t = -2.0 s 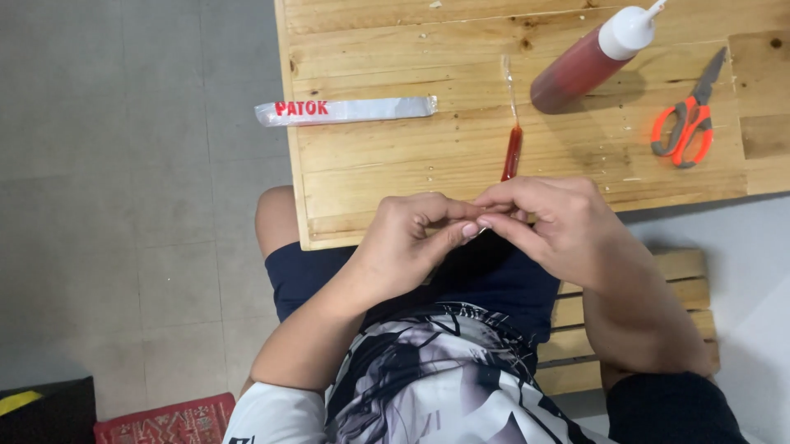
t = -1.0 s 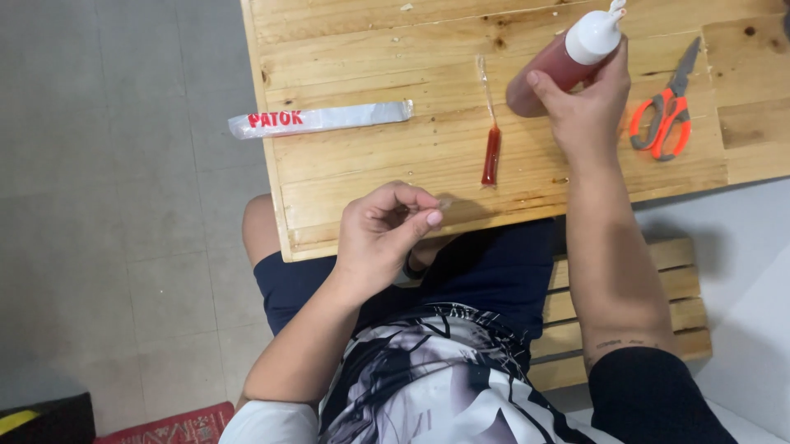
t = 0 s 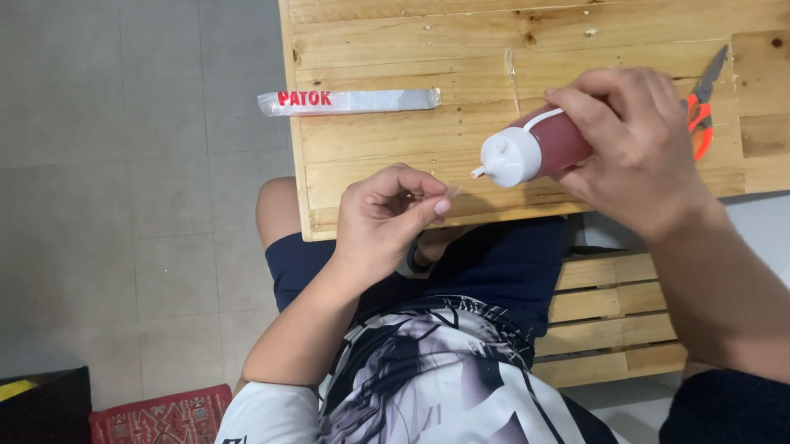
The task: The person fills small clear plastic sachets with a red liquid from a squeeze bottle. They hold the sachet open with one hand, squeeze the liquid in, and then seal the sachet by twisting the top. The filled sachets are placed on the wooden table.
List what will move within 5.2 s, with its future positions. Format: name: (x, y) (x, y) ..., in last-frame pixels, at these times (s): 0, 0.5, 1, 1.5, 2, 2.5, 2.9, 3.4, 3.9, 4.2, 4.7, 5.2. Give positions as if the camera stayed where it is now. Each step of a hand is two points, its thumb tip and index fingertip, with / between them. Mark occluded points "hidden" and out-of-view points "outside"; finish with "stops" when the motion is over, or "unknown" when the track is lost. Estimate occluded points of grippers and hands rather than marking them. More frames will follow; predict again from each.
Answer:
squeeze bottle of red liquid: (549, 143) (557, 139) (561, 124) (557, 113) (543, 115) (533, 127) (542, 129) (537, 126) (532, 127) (537, 120) (526, 131) (526, 132)
clear plastic sachet: (452, 194) (449, 202) (456, 206) (450, 212) (440, 241) (449, 242) (437, 245) (431, 251) (447, 246) (433, 242) (425, 248) (445, 243)
left hand: (446, 203)/(436, 194) (448, 210)/(443, 200) (461, 206)/(460, 192) (453, 203)/(456, 168) (452, 213)/(469, 196) (454, 211)/(457, 220) (450, 221)/(452, 227) (455, 223)/(469, 224) (449, 216)/(467, 226) (460, 206)/(466, 211) (453, 222)/(467, 214) (454, 216)/(466, 218)
right hand: (542, 133)/(555, 94) (572, 123)/(557, 92) (534, 73)/(557, 93) (498, 98)/(521, 105) (481, 108)/(504, 110) (473, 137)/(492, 133) (474, 137)/(506, 133) (482, 132)/(498, 137) (481, 138)/(492, 145) (474, 128)/(499, 128) (469, 140)/(491, 135) (479, 144)/(493, 145)

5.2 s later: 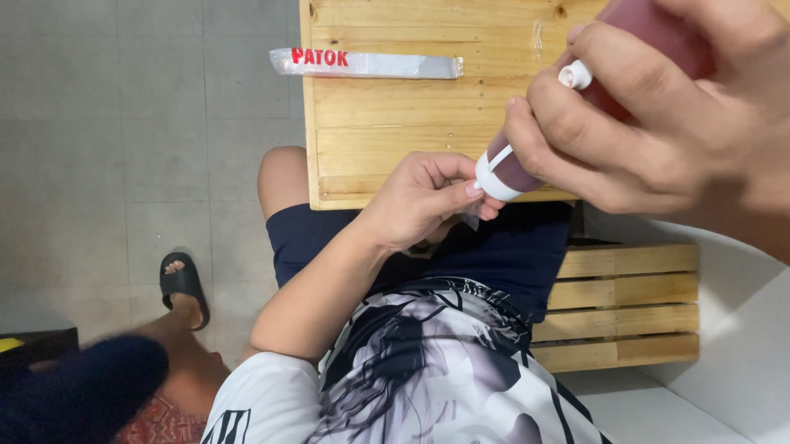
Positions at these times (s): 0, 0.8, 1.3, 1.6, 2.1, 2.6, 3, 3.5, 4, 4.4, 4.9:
squeeze bottle of red liquid: (586, 94) (593, 84) (597, 83) (598, 83) (607, 82) (612, 81) stops
clear plastic sachet: (469, 217) (467, 210) (477, 201) stops
left hand: (481, 189)/(493, 192) (489, 187)/(499, 186) (493, 181)/(507, 177) (494, 181)/(506, 179) (494, 181)/(507, 180) (501, 183)/(511, 182) stops
right hand: (532, 105)/(546, 108) (535, 85)/(553, 101) (540, 82)/(561, 86) (534, 92)/(572, 94) (536, 116)/(587, 81) (564, 67)/(590, 93) (563, 76)/(584, 86) (553, 74)/(589, 80) (551, 76)/(592, 76) (547, 78)/(590, 72) (543, 80)/(585, 70)

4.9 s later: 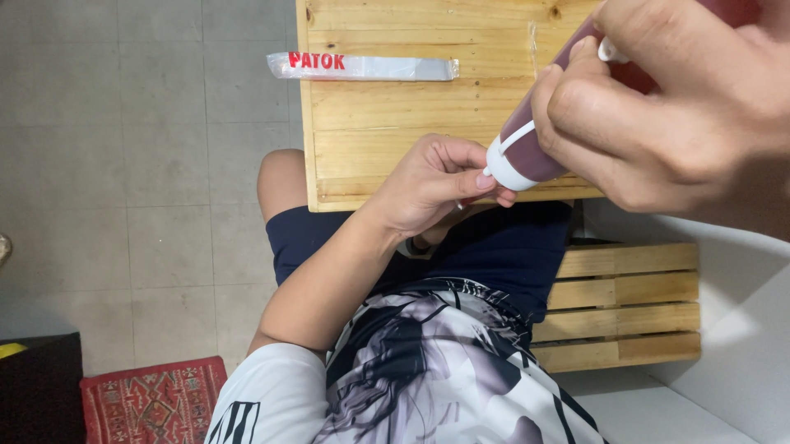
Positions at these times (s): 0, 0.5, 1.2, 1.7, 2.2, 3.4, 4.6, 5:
squeeze bottle of red liquid: (602, 78) (602, 79) (606, 78) (608, 75) (619, 76) (647, 66) stops
clear plastic sachet: (468, 202) (467, 207) (475, 205) (474, 210) (468, 195) (502, 136) (514, 211) (438, 220)
left hand: (494, 184)/(509, 182) (496, 186)/(510, 180) (495, 188)/(510, 183) (497, 186)/(510, 187) (500, 175)/(508, 179) (500, 145)/(504, 138) (497, 218)/(512, 199) (420, 204)/(423, 214)
right hand: (531, 77)/(573, 67) (558, 67)/(580, 70) (549, 69)/(584, 71) (544, 69)/(589, 71) (588, 39)/(605, 63) (577, 158)/(603, 84) (561, 199)/(542, 209) (437, 250)/(481, 188)

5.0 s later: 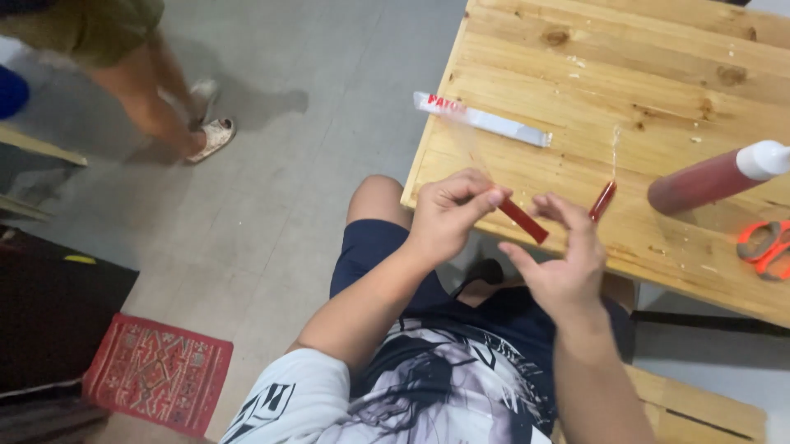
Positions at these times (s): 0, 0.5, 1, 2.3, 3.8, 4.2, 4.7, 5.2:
clear plastic sachet: (512, 211) (509, 234) (515, 245) (564, 329) (576, 313) (540, 316) (501, 317) (522, 317)
left hand: (503, 193)/(502, 204) (514, 218)/(514, 222) (520, 222)/(520, 224) (544, 317)/(551, 307) (544, 315)/(549, 306) (532, 303)/(533, 299) (517, 311)/(516, 303) (526, 315)/(528, 306)
right hand: (502, 239)/(553, 196) (502, 262)/(527, 229) (556, 259)/(505, 251) (533, 279)/(537, 302) (555, 295)/(591, 302) (534, 299)/(564, 316) (526, 315)/(555, 313) (529, 306)/(547, 294)

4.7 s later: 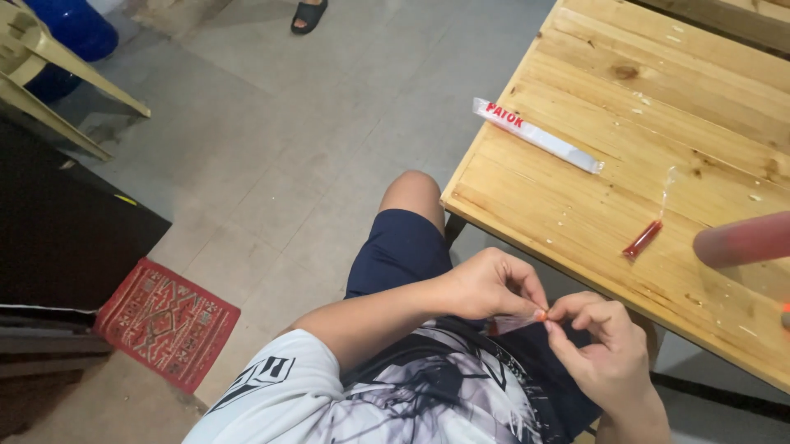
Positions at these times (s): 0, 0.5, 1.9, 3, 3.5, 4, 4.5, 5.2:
clear plastic sachet: (525, 321) (546, 327) (553, 326) (619, 223) (654, 220) (682, 202) (673, 173) hidden
left hand: (543, 316)/(543, 310) (551, 324)/(554, 316) (564, 314)/(559, 325) (643, 201)/(648, 197) (639, 225)/(648, 212) (654, 214)/(665, 212) (557, 167)/(574, 143) (560, 172)/(574, 156)
right hand: (549, 326)/(581, 328) (553, 319)/(574, 311) (611, 326)/(598, 326) (708, 245)/(709, 235) (650, 233)/(668, 218) (647, 233)/(669, 221) (613, 174)/(617, 165) (598, 163)/(596, 160)

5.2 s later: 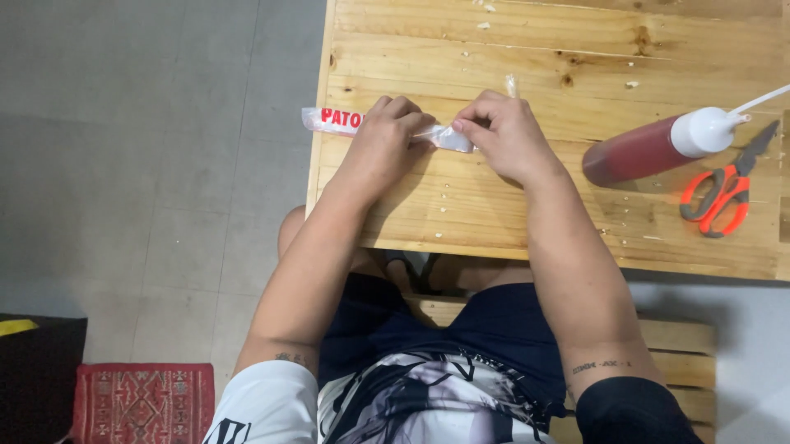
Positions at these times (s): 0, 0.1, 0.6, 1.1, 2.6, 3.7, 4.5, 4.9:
clear plastic sachet: (444, 131) (449, 128) (446, 132) (472, 112) (483, 175) (499, 107) (458, 176) (471, 151)
left hand: (425, 147)/(431, 124) (425, 148)/(431, 125) (439, 152)/(434, 115) (441, 127)/(444, 119) (469, 78)/(465, 47) (358, 80)/(376, 83) (488, 147)/(477, 140) (487, 133)/(483, 139)
right hand: (458, 126)/(455, 123) (458, 117)/(451, 119) (459, 127)/(455, 121) (492, 88)/(498, 79) (472, 108)/(469, 115) (526, 89)/(525, 85) (472, 132)/(473, 123) (475, 124)/(475, 115)

